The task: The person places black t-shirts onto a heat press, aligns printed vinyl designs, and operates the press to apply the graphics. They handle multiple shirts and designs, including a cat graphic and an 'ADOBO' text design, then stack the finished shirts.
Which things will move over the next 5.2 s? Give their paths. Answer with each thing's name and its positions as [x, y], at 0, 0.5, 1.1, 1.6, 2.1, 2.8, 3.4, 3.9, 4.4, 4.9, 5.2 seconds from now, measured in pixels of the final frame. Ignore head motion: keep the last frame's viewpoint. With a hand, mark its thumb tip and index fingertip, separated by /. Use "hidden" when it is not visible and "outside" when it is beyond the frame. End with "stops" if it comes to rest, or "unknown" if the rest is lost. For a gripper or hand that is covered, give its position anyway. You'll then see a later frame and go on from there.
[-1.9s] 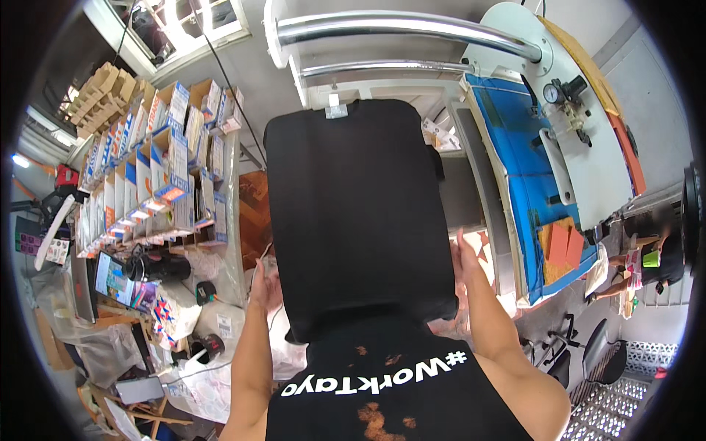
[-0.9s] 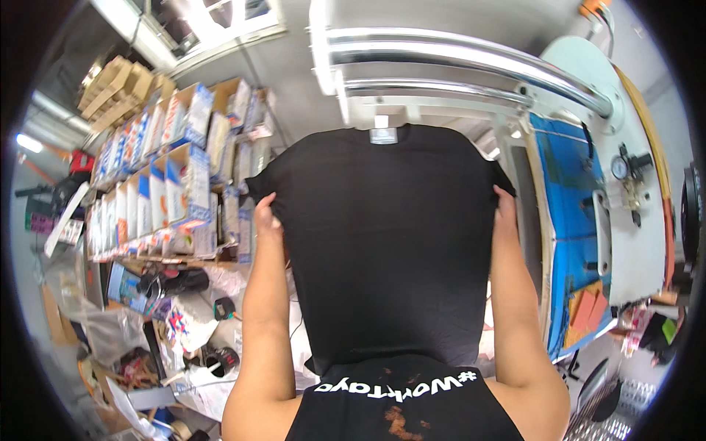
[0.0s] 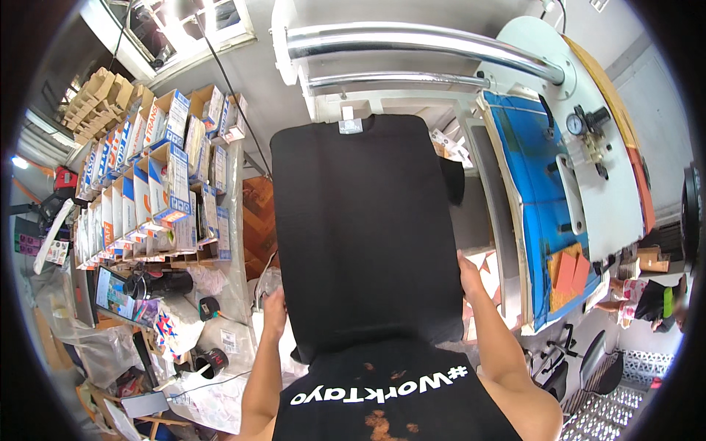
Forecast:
Filipino Food 101 transfer sheet: [212, 402] [212, 402] [212, 402] [212, 402] [212, 402] [212, 402] [212, 402] [212, 402] [232, 407] [235, 414] outside
left hand: [279, 284]/[292, 287] [283, 322]/[288, 326] [309, 257]/[313, 246] [303, 233]/[307, 220] [265, 278]/[266, 268] [278, 334]/[278, 333] [289, 320]/[281, 308] [365, 365]/[367, 348] [258, 412]/[254, 423] outside [244, 417]/[242, 416]
right hand: [457, 249]/[445, 255] [473, 288]/[461, 288] [469, 293]/[462, 295] [468, 293]/[462, 298] [469, 293]/[460, 292] [482, 294]/[477, 296] [460, 292]/[469, 282] [417, 351]/[405, 342] [458, 203]/[452, 203] [386, 230]/[385, 215] [313, 322]/[306, 324]

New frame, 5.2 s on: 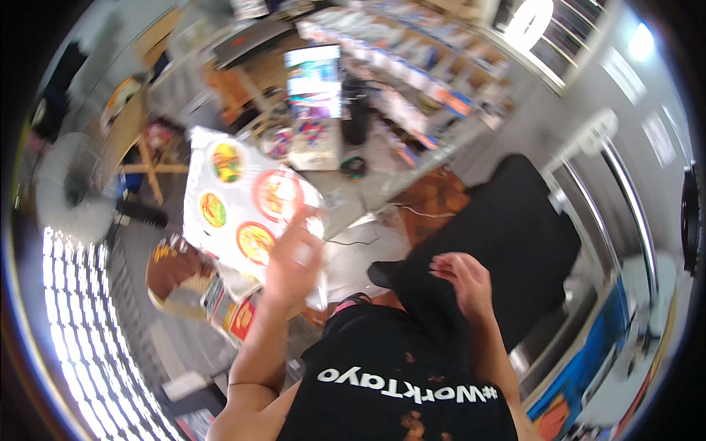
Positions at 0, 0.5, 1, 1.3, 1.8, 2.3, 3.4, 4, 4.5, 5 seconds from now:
plain black t-shirt: [502, 254] [502, 254] [502, 254] [502, 254] [502, 254] [502, 254] [502, 254] [487, 259] stops
Filipino Food 101 transfer sheet: [248, 209] [511, 279] [523, 262] [517, 263] [512, 264] [508, 264] stops
left hand: [309, 251]/[310, 248] [442, 293]/[453, 277] [443, 276]/[457, 255] [434, 282]/[453, 261] [423, 276]/[440, 252] [423, 272]/[440, 251] [433, 261]/[444, 249] [454, 150]/[465, 162] [444, 141]/[446, 142] [440, 138]/[447, 141]
right hand: [457, 257]/[443, 254] [515, 303]/[514, 298] [496, 328]/[514, 320] [484, 334]/[504, 326] [480, 337]/[501, 328] [480, 337]/[501, 327] [496, 330]/[508, 325] [566, 285]/[558, 274] [569, 299]/[567, 291] [574, 298]/[572, 289]

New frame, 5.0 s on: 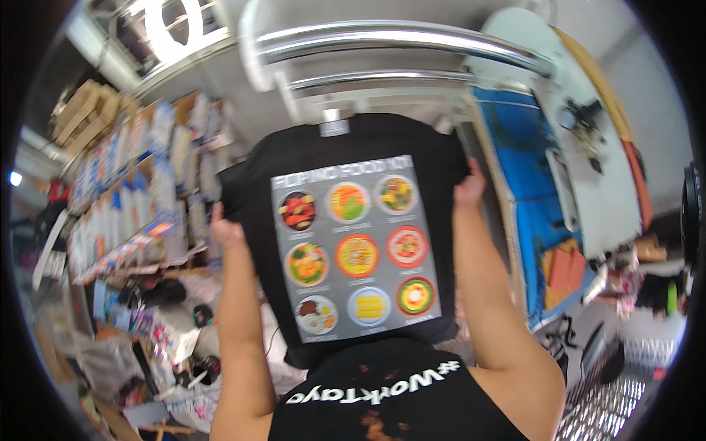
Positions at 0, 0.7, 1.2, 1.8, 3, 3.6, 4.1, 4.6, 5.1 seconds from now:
plain black t-shirt: [351, 234] [349, 236] [357, 236] [351, 234] [353, 237] [353, 239] [353, 244] stops
left hand: [215, 204]/[224, 195] [214, 203]/[221, 195] [239, 231]/[238, 229] [311, 319]/[305, 303] [237, 215]/[241, 211] [247, 237]/[255, 234] [243, 265]/[248, 253] [251, 319]/[254, 308] [261, 318]/[258, 308]
right hand: [468, 158]/[457, 151] [467, 157]/[458, 152] [450, 191]/[452, 192] [419, 298]/[424, 283] [451, 176]/[448, 173] [448, 196]/[441, 200] [456, 220]/[451, 216] [465, 272]/[461, 274] [461, 280]/[464, 273]

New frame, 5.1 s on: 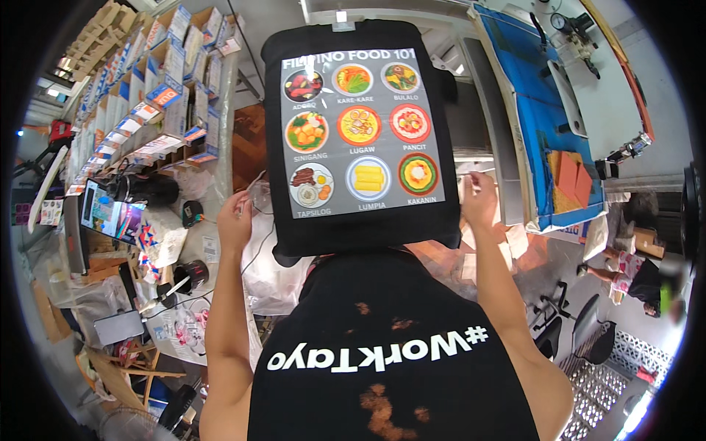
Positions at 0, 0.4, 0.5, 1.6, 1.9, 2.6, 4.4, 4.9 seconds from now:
heat press head with blue platen: [554, 110] [554, 110] [554, 110] [552, 108] [550, 103] [451, 93] hidden hidden
left hand: [252, 204]/[250, 193] [299, 214]/[297, 203] [299, 214]/[297, 202] [300, 213]/[298, 204] [300, 212]/[298, 203] [297, 202]/[295, 195] [423, 296]/[419, 294] [437, 410]/[437, 415]
right hand: [465, 179]/[469, 174] [431, 196]/[436, 184] [431, 197]/[436, 184] [604, 169]/[610, 172] [592, 156]/[597, 167] [486, 164]/[557, 144] [416, 425]/[417, 434] [420, 426]/[424, 426]

